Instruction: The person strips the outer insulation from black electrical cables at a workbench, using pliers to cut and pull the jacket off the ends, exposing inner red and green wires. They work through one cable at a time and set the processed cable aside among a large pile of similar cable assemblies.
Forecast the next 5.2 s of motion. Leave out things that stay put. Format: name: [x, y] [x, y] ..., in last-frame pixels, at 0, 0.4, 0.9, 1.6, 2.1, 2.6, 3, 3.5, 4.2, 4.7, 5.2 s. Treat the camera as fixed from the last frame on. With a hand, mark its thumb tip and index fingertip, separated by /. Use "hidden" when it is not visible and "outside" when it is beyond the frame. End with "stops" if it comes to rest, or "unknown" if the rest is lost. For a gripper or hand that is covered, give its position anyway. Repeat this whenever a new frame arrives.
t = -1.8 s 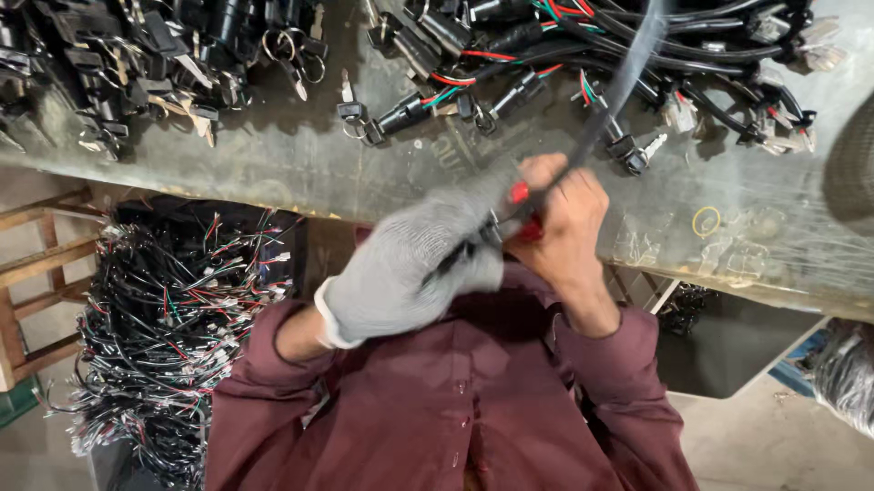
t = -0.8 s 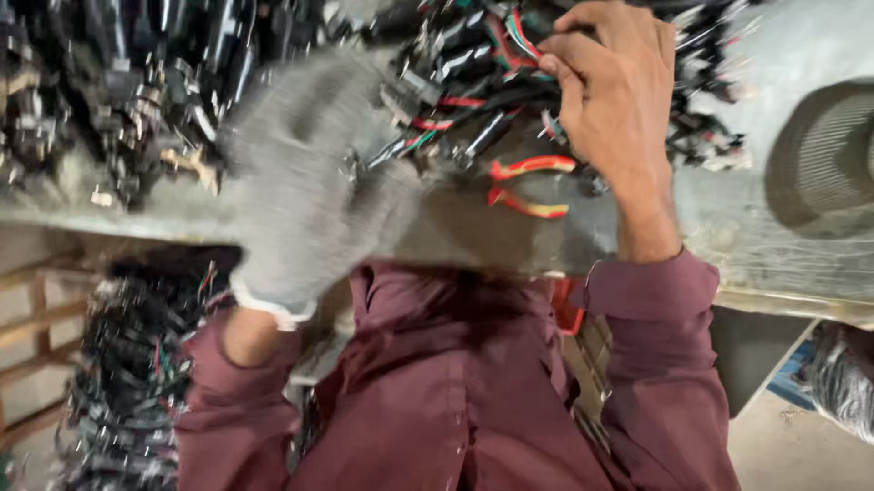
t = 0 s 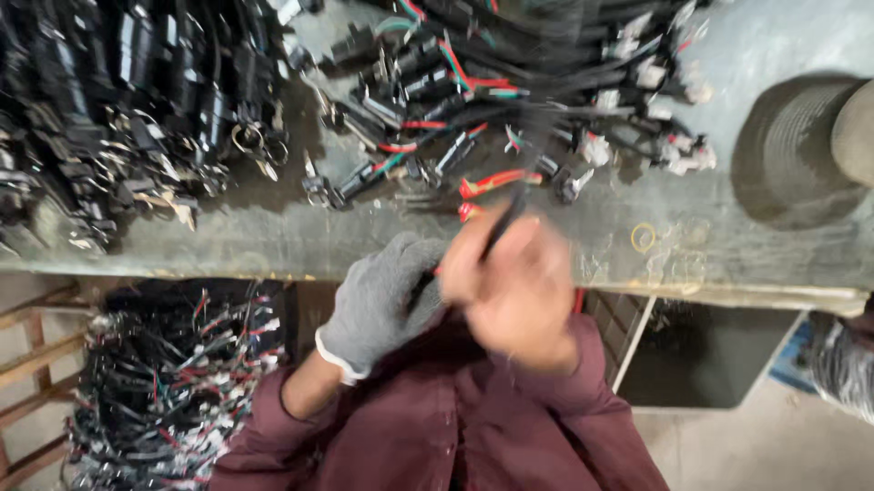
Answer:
red and yellow pliers: [486, 195] [486, 195] [486, 195] [486, 195] [486, 195] [486, 195] [486, 195] [486, 195] [474, 211] [488, 237] [493, 242]
black cable with key switch: [505, 221] [385, 295] [545, 343] [392, 217] [338, 215] [443, 153] [370, 201] [338, 353] [431, 138] [535, 170] [504, 162]
left hand: [450, 304]/[445, 261] [357, 295]/[364, 256] [511, 376]/[525, 367] [441, 231]/[445, 212] [462, 277]/[451, 218] [434, 265]/[410, 180] [462, 291]/[475, 238] [457, 334]/[467, 304] [423, 235]/[432, 206] [448, 285]/[451, 246] [461, 293]/[442, 211]
right hand: [494, 264]/[456, 250] [422, 308]/[429, 286] [632, 317]/[552, 321] [469, 248]/[468, 206] [481, 259]/[477, 223] [498, 248]/[467, 228] [474, 270]/[458, 251] [474, 325]/[428, 284] [465, 232]/[498, 185] [480, 237]/[479, 215] [466, 247]/[486, 221]

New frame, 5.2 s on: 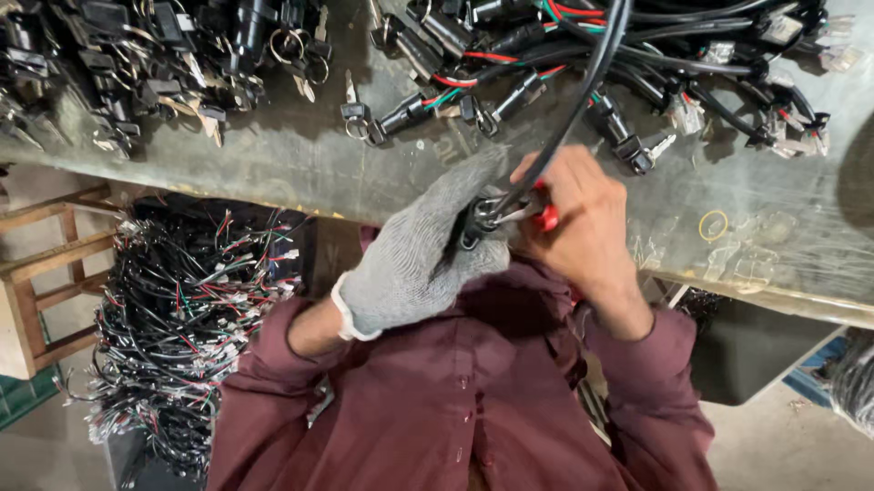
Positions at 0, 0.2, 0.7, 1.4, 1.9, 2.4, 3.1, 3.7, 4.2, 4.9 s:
red and yellow pliers: [541, 207] [538, 216] [534, 230] [527, 182] [546, 158] stops
black cable with key switch: [574, 116] [580, 121] [598, 128] [499, 181] hidden hidden hidden hidden hidden hidden
black cable with key switch: [639, 27] [639, 27] [639, 27] [639, 27] [591, 13] [575, 162] [429, 249] [610, 363] [483, 117] [375, 179]
left hand: [496, 257]/[492, 165] [499, 247]/[491, 175] [474, 239]/[489, 182] [475, 220]/[465, 144] [440, 126]/[402, 15] [523, 262]/[539, 244] [377, 214]/[399, 190] [561, 372]/[570, 355] [463, 206]/[492, 169] [509, 244]/[487, 143]
right hand: [505, 207]/[533, 181] [513, 217]/[534, 185] [505, 242]/[534, 212] [489, 187]/[528, 152] [594, 13]/outside [582, 192]/[583, 172] [452, 253]/[473, 250] [782, 357]/[763, 379] [492, 218]/[509, 142] [527, 223]/[525, 190]

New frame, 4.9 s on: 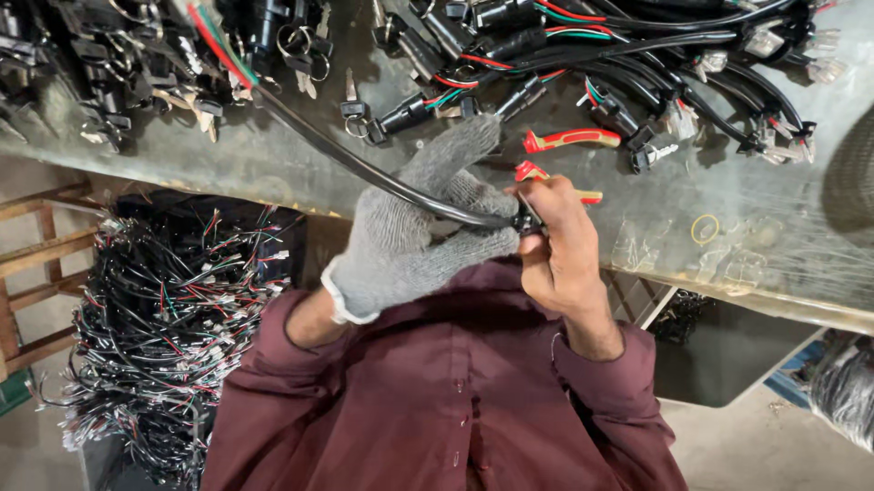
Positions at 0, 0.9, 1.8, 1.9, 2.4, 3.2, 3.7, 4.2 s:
red and yellow pliers: [549, 157] [549, 157] [549, 157] [532, 158] [538, 200] [536, 229] [544, 234] [522, 233]
black cable with key switch: [376, 177] [443, 131] [449, 93] [467, 79] [598, 176] [588, 128] [598, 134] [598, 133]
left hand: [507, 245]/[487, 144] [503, 249]/[526, 196] [465, 180]/[484, 145] [462, 182]/[477, 150] [489, 232]/[506, 175] [494, 250]/[487, 184] [490, 261]/[494, 194] [486, 259]/[490, 184]
right hand: [523, 225]/[522, 192] [508, 229]/[487, 187] [480, 225]/[529, 150] [498, 197]/[546, 140] [516, 208]/[529, 196] [507, 220]/[535, 207] [524, 233]/[556, 221] [498, 237]/[526, 214]

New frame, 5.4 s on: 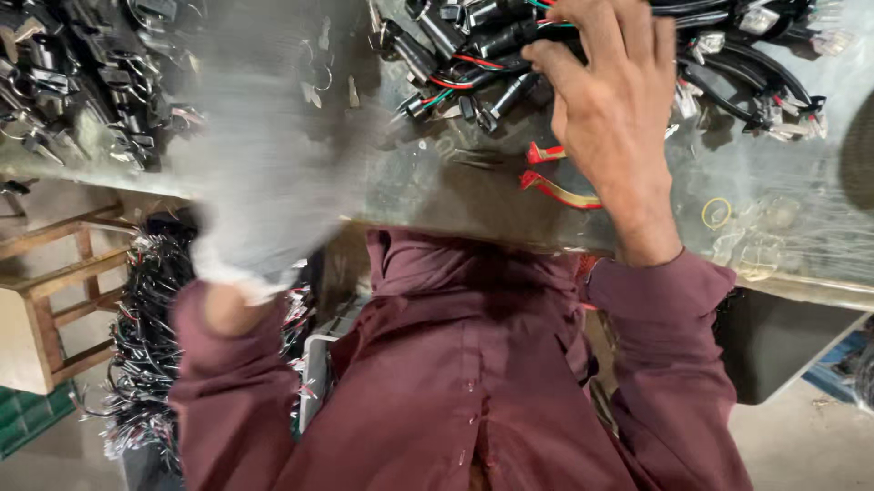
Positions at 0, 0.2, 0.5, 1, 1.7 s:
black cable with key switch: [530, 60] [530, 60] [561, 65] [520, 81] [467, 168]
left hand: [369, 132]/[328, 29] [462, 118]/[467, 18] [486, 102]/[494, 59] [505, 162]/[501, 125] [451, 241]/[447, 206]
right hand: [550, 73]/[540, 49] [568, 73]/[561, 58] [580, 69]/[560, 48] [514, 145]/[506, 102] [603, 69]/[599, 56]

